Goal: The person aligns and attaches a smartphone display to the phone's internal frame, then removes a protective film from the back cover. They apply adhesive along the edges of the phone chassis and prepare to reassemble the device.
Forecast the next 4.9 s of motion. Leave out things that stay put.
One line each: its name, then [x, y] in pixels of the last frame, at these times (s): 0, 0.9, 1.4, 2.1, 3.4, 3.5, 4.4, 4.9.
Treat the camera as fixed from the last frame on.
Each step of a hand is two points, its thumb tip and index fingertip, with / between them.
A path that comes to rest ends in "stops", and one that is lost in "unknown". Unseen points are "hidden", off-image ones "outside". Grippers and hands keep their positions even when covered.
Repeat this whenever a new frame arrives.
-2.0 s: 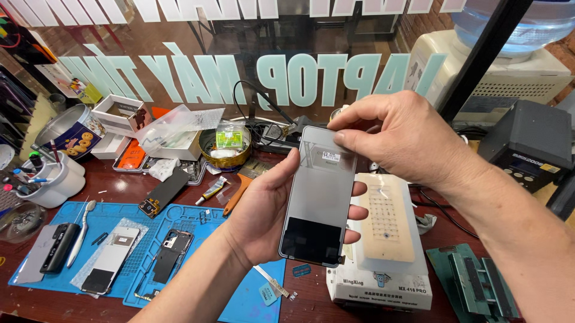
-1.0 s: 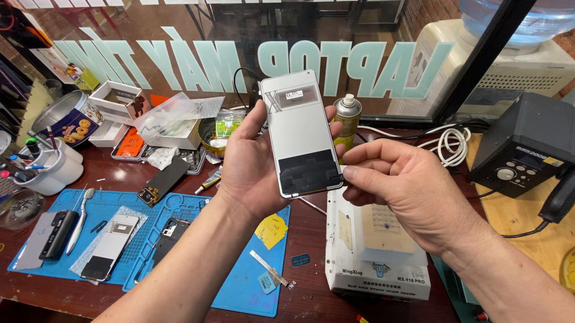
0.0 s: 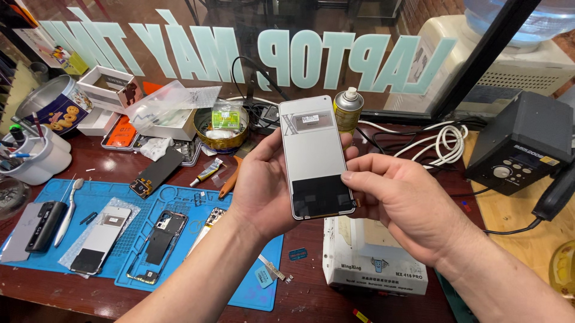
replacement phone display panel: [316, 158] [317, 173] [319, 174] [332, 141] [338, 153] [334, 153] [336, 189] [332, 181]
clear protective film: [312, 139] [320, 154] [323, 156] hidden hidden hidden hidden hidden
left hand: [284, 129]/[334, 125] [288, 130]/[346, 142] [290, 131]/[348, 147] [344, 180]/[324, 122] [342, 192]/[330, 133] [350, 184]/[332, 137] [335, 155]/[351, 150] [341, 163]/[335, 141]
right hand: [349, 174]/[340, 177] [343, 121]/[343, 92] [339, 119]/[331, 84] [376, 111]/[356, 106] [370, 128]/[355, 123] [375, 119]/[362, 115] [343, 130]/[350, 134] [344, 129]/[340, 137]

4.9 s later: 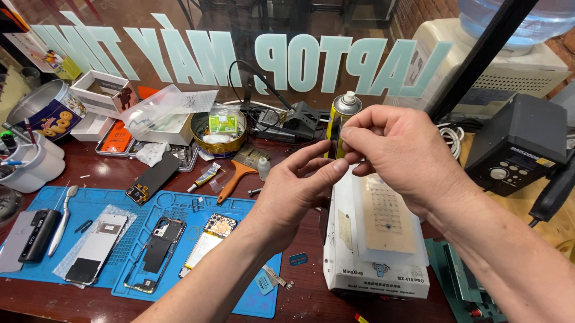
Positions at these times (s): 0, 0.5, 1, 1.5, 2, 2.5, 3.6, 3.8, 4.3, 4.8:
replacement phone display panel: [332, 184] [332, 181] [335, 178] [333, 180] [321, 148] [321, 148] [318, 158] [320, 157] [320, 162] [320, 164]
clear protective film: hidden hidden [337, 159] [334, 159] [319, 129] [318, 128] [314, 139] [316, 139] [316, 143] [316, 144]
left hand: [341, 166]/[334, 144] [340, 164]/[340, 147] [317, 143]/[351, 153] [305, 140]/[354, 151] [299, 127]/[330, 129] [286, 120]/[326, 122] [285, 134]/[322, 134] [286, 133]/[323, 135] [288, 137]/[323, 137] [329, 184]/[326, 150]
right hand: [344, 132]/[340, 141] [344, 130]/[341, 142] [344, 127]/[339, 123] [368, 127]/[359, 123] [368, 138]/[358, 127] [354, 167]/[344, 165] [350, 175]/[341, 176] [352, 173]/[345, 175] [350, 173]/[344, 180] [344, 172]/[344, 187]

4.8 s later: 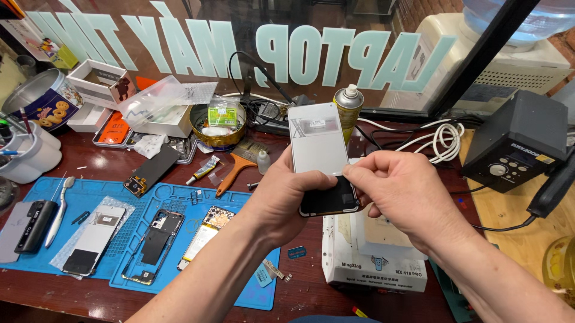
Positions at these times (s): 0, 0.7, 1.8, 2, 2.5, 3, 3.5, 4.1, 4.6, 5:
replacement phone display panel: [322, 160] [326, 173] [302, 189] [291, 189] [259, 190] [194, 199] [204, 184] [270, 217] [265, 232] [264, 231]
clear protective film: [318, 140] [329, 154] [306, 136] [308, 114] [311, 105] [293, 160] [291, 182] [281, 187] stops
phone chassis with battery and motherboard: [205, 237] [205, 237] [205, 237] [205, 237] [205, 237] [205, 237] [205, 237] [205, 237] [206, 231] [259, 197]
left hand: [330, 180]/[328, 146] [325, 191]/[337, 151] [303, 197]/[309, 169] [292, 197]/[297, 170] [258, 198]/[264, 177] [185, 203]/[198, 190] [195, 188]/[207, 177] [199, 226]/[190, 215] [219, 251]/[200, 236] [252, 192]/[266, 199]
right hand: [346, 168]/[346, 184] [343, 188]/[348, 177] [323, 127]/[324, 124] [323, 98]/[323, 99] [322, 79]/[323, 85] [293, 155]/[297, 158] [266, 203]/[268, 201] [281, 227]/[281, 227] [282, 241]/[283, 241] [293, 201]/[286, 205]

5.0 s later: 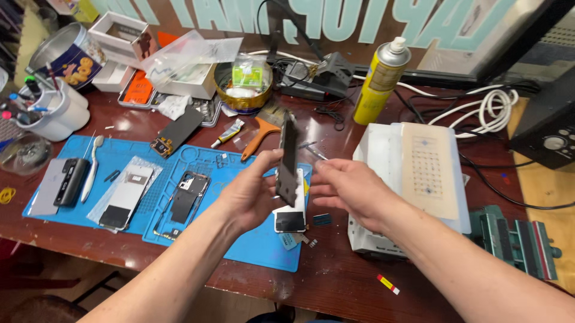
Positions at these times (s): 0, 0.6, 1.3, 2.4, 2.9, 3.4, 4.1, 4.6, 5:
phone chassis with battery and motherboard: [287, 160] [441, 172] [432, 171] [422, 170] stops
tube of adhesive: [229, 133] [229, 133] [229, 133] [223, 115] [407, 151] [500, 169] [482, 131] [522, 125] [477, 147]
small white tube cap: [216, 144] [216, 144] [216, 144] hidden [373, 159] [472, 180] [285, 157] [270, 188] [281, 155]
left hand: [278, 155]/[291, 162] [408, 172]/[400, 172] [402, 173]/[395, 170] [220, 126]/[212, 124] [383, 164]/[373, 162] [467, 183]/[453, 177] [282, 146]/[282, 158] [270, 146]/[260, 144] [417, 169]/[390, 166]
right hand: [320, 166]/[312, 169] [449, 183]/[447, 172] [441, 181]/[445, 173] [330, 155]/[322, 158] [443, 133]/[420, 137] [520, 159]/[488, 163] [479, 132]/[471, 124] [525, 118]/[508, 125] [475, 142]/[461, 147]

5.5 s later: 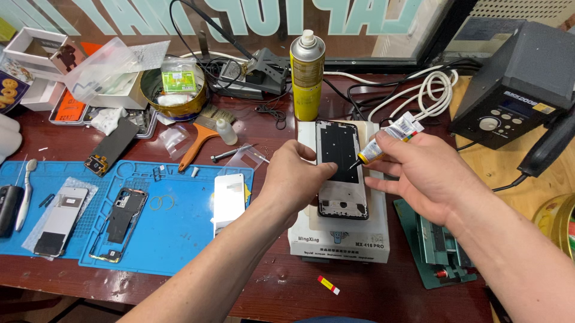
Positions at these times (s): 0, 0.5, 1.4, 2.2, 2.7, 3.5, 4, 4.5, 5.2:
phone chassis with battery and motherboard: [341, 170] [340, 171] [340, 168] [339, 167] [338, 166] [337, 165] [340, 167] [347, 170] [352, 174]
tube of adhesive: [389, 138] [390, 110] [382, 115] [379, 116] [380, 116] [384, 117] [390, 120] [393, 124] [391, 138]
left hand: [333, 169]/[313, 159] [328, 162]/[311, 147] [327, 156]/[316, 147] [328, 154]/[318, 148] [328, 152]/[320, 148] [327, 152]/[321, 147] [327, 155]/[316, 145] [330, 161]/[314, 142] [344, 166]/[326, 140]
right hand: [382, 136]/[371, 145] [371, 115]/[377, 112] [363, 119]/[367, 115] [361, 119]/[366, 117] [363, 119]/[366, 118] [368, 121]/[370, 120] [372, 121]/[377, 123] [376, 125]/[381, 129] [376, 135]/[381, 138]

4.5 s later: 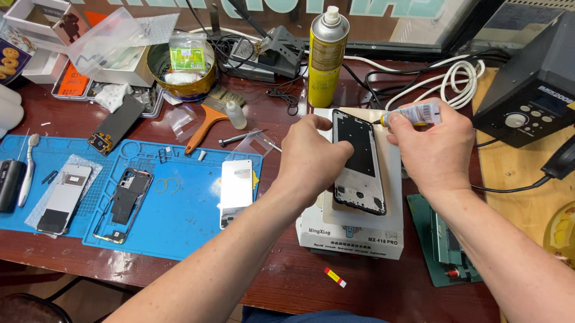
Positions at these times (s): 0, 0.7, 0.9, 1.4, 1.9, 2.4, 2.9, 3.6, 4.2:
phone chassis with battery and motherboard: [358, 161] [364, 166] [365, 168] stops
tube of adhesive: [411, 115] [408, 130] [408, 131] [409, 139] [410, 149] [410, 160] [413, 164] [413, 175] [416, 193]
left hand: [342, 151]/[325, 131] [357, 156]/[338, 128] stops
right hand: [392, 115]/[398, 119] [391, 126]/[397, 129] [391, 127]/[397, 131] [391, 135]/[396, 138] [393, 142]/[396, 145] [395, 154]/[398, 156] [396, 157]/[400, 159] [398, 168]/[404, 168] [399, 186]/[406, 186]

